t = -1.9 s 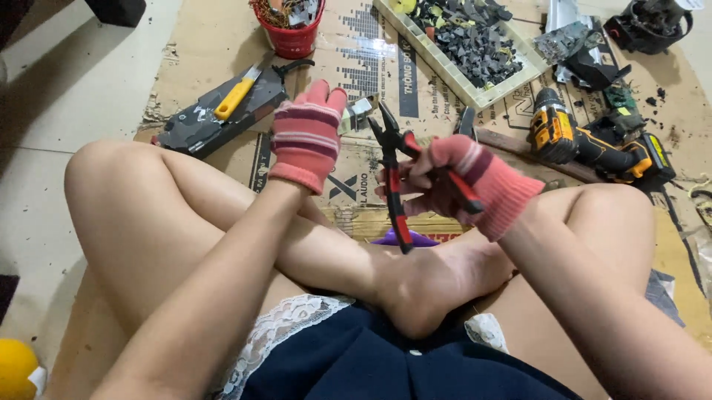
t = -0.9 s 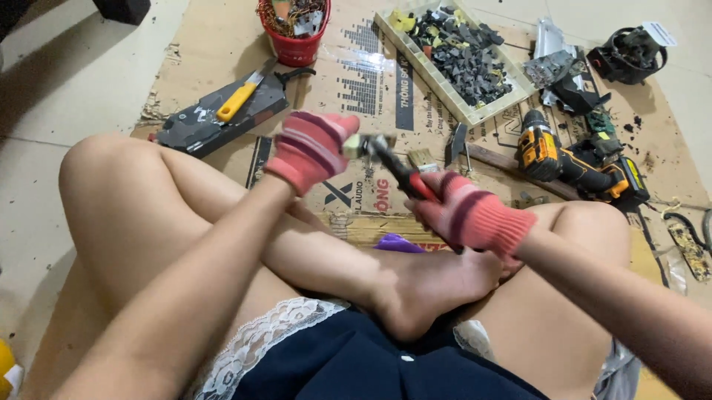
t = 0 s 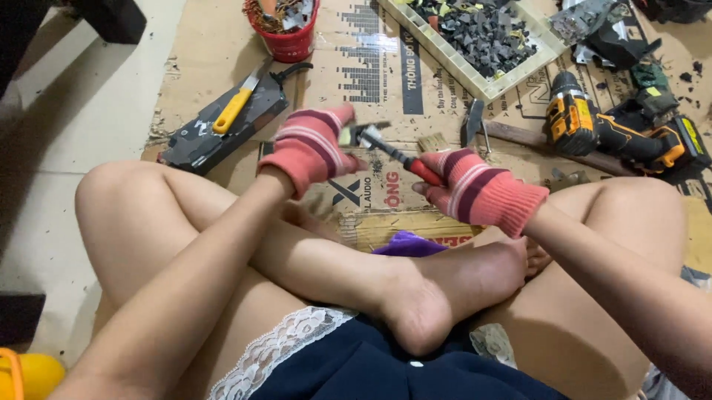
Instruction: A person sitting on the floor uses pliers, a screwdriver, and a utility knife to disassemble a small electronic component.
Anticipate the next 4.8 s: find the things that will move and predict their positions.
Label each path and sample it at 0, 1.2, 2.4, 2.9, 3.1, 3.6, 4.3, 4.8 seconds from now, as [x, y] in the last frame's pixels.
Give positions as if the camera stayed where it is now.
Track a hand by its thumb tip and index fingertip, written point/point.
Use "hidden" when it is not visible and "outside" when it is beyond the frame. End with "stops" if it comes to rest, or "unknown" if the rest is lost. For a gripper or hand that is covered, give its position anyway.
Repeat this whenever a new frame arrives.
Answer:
red and black pliers: [407, 162] [446, 165] [432, 176] [465, 147] [460, 151] [438, 176] [452, 160] [425, 191]
small circuit board: [354, 133] [401, 126] [395, 122] [443, 112] [428, 109] [384, 131] [402, 132] [333, 148]
small silver metal heat sink: [369, 134] [417, 125] [398, 140] [455, 103] [441, 98] [409, 131] [424, 116] [387, 168]
left hand: [364, 169]/[360, 127] [381, 160]/[377, 105] [351, 103]/[372, 99] [388, 112]/[391, 101] [376, 119]/[374, 108] [355, 135]/[353, 125] [393, 161]/[370, 158] [318, 160]/[310, 146]
right hand: [417, 191]/[432, 188] [444, 193]/[437, 195] [452, 215]/[441, 197] [464, 188]/[466, 176] [463, 191]/[467, 177] [452, 211]/[443, 183] [460, 195]/[465, 164] [457, 218]/[437, 175]

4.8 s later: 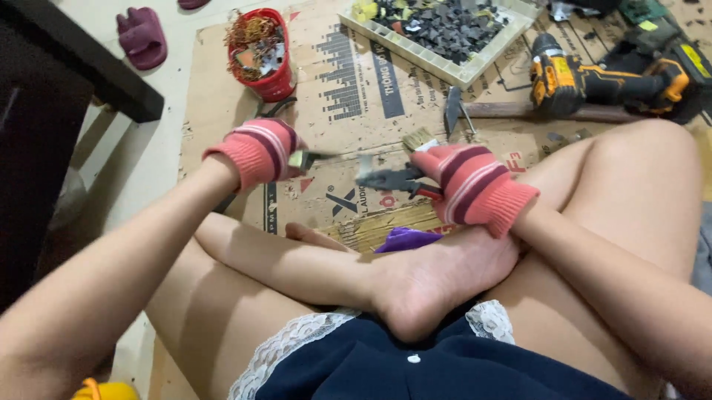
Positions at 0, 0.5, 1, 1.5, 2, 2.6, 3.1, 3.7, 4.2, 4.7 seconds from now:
red and black pliers: [406, 181] [415, 152] [381, 162] [380, 162] [379, 160] [388, 144] [373, 131] [361, 116] stops
small circuit board: [308, 159] [335, 161] [313, 157] stops
small silver metal heat sink: [365, 167] [383, 125] [367, 162] [370, 165] [366, 165] [323, 161] [343, 158] [350, 162] [364, 165] [365, 169]
left hand: [302, 173]/[296, 162] [341, 179]/[333, 154] [356, 140]/[377, 139] [367, 145]/[387, 163] [376, 166]/[370, 166] [350, 157]/[352, 164] [349, 164]/[352, 161] [358, 164]/[356, 159] [362, 172]/[364, 162] [364, 172]/[365, 163]
right hand: [442, 201]/[415, 164] [442, 190]/[436, 155] [434, 196]/[412, 170] [436, 200]/[414, 171] [435, 195]/[415, 168] [437, 189]/[427, 155] [400, 160]/[401, 126] [366, 169]/[368, 168] [374, 177]/[378, 169] [377, 185]/[380, 176]

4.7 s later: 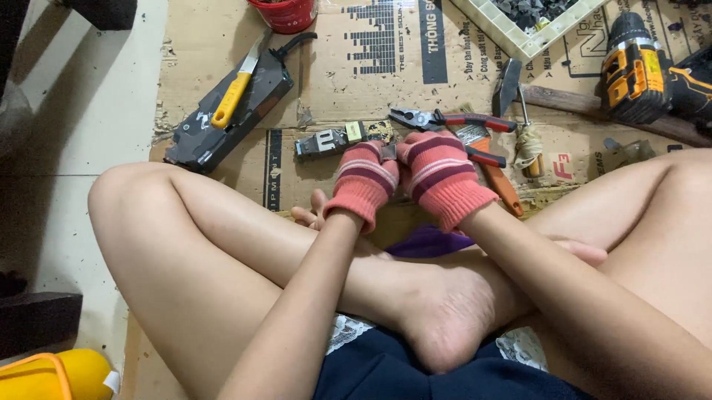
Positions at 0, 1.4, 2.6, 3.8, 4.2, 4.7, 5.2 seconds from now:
small silver metal heat sink: [389, 151] [385, 149] [398, 145] [399, 144] [400, 154] [400, 150] [399, 133]
left hand: [390, 157]/[389, 144] [391, 156]/[390, 147] [396, 155]/[400, 144] [402, 142]/[397, 151] [403, 161]/[401, 162] [400, 152]/[403, 153] [393, 130]/[392, 130]
right hand: [400, 173]/[404, 161] [396, 177]/[400, 160] [412, 166]/[411, 150] [415, 148]/[408, 146] [420, 177]/[409, 168] [409, 184]/[404, 154] [392, 138]/[402, 119]

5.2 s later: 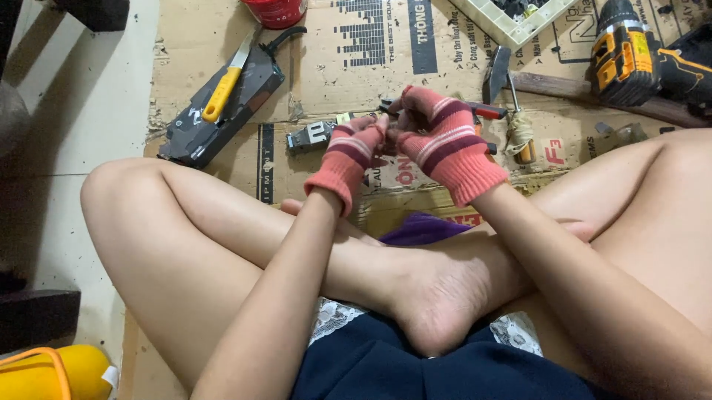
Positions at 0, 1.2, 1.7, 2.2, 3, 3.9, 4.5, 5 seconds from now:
small silver metal heat sink: [388, 122] [369, 130] [362, 126] [364, 129] [241, 118] [258, 124] [269, 127] [318, 125]
yellow-handled knife: [231, 77] [231, 77] [231, 77] [231, 77] [231, 77] [237, 74] [370, 98] [439, 104]
left hand: [383, 119]/[383, 120] [369, 118]/[356, 127] [357, 116]/[366, 128] [363, 117]/[362, 129] [242, 119]/[253, 123] [251, 135]/[242, 146] [284, 138]/[277, 144] [331, 118]/[316, 120]
right hand: [380, 125]/[390, 106] [419, 110]/[428, 93] [416, 147]/[411, 124] [490, 105]/[495, 99] [313, 107]/[318, 100] [234, 118]/[237, 101] [362, 120]/[362, 100] [423, 111]/[405, 115]

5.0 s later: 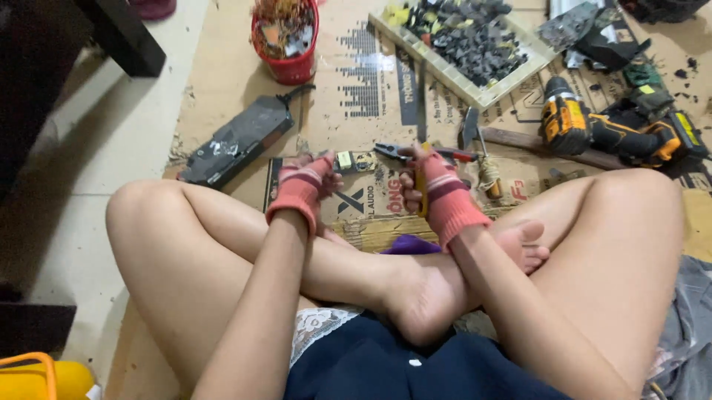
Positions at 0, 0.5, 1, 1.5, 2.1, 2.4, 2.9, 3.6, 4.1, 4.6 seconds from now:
small silver metal heat sink: [323, 159] [348, 182] [366, 179] [367, 170] [375, 168] [378, 159] stops
yellow-handled knife: [423, 144] [404, 176] [386, 166] [373, 182] [413, 163] [410, 159] [391, 171] [392, 175] [402, 156] [403, 163]
left hand: [335, 153]/[320, 156] [340, 178]/[344, 175] [355, 172]/[355, 169] [359, 160]/[358, 161] [372, 159]/[366, 161] [375, 159]/[370, 159] [371, 153]/[365, 154] [373, 159]/[364, 162] [371, 159]/[363, 159] [374, 161]/[378, 166]
right hand: [411, 149]/[396, 152] [402, 165]/[394, 168] [388, 176]/[387, 169] [375, 186]/[378, 161] [412, 159]/[389, 148] [415, 145]/[389, 144] [393, 166]/[386, 153] [393, 169]/[385, 157] [391, 162]/[394, 156] [404, 155]/[398, 140]

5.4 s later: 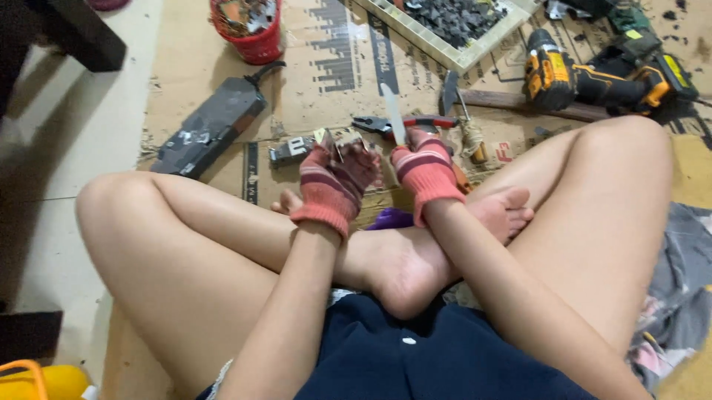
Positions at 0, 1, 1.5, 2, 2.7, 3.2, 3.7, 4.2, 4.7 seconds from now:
small circuit board: [305, 146] [305, 146] [305, 146] [305, 146] [309, 139] [312, 140] [320, 142] [311, 112] [316, 130]
small silver metal heat sink: [345, 140] [378, 142] [347, 91] hidden hidden hidden hidden hidden hidden
yellow-handled knife: [399, 138] [375, 150] [376, 154] [376, 154] [378, 152] [382, 136] [367, 145] [455, 89] [417, 92]
left hand: [327, 142]/[346, 144] [374, 142]/[373, 139] [319, 140]/[330, 147] [319, 139]/[324, 146] [309, 139]/[296, 131] [323, 152]/[304, 131] [325, 154]/[315, 137] [321, 124]/[300, 114] [333, 146]/[310, 125]
right hand: [391, 151]/[394, 136] [378, 138]/[390, 139] [362, 87]/[355, 92] [317, 36]/[283, 40] [369, 156]/[379, 150] [370, 154]/[377, 149] [363, 157]/[368, 152] [453, 86]/[445, 95] [420, 140]/[419, 136]

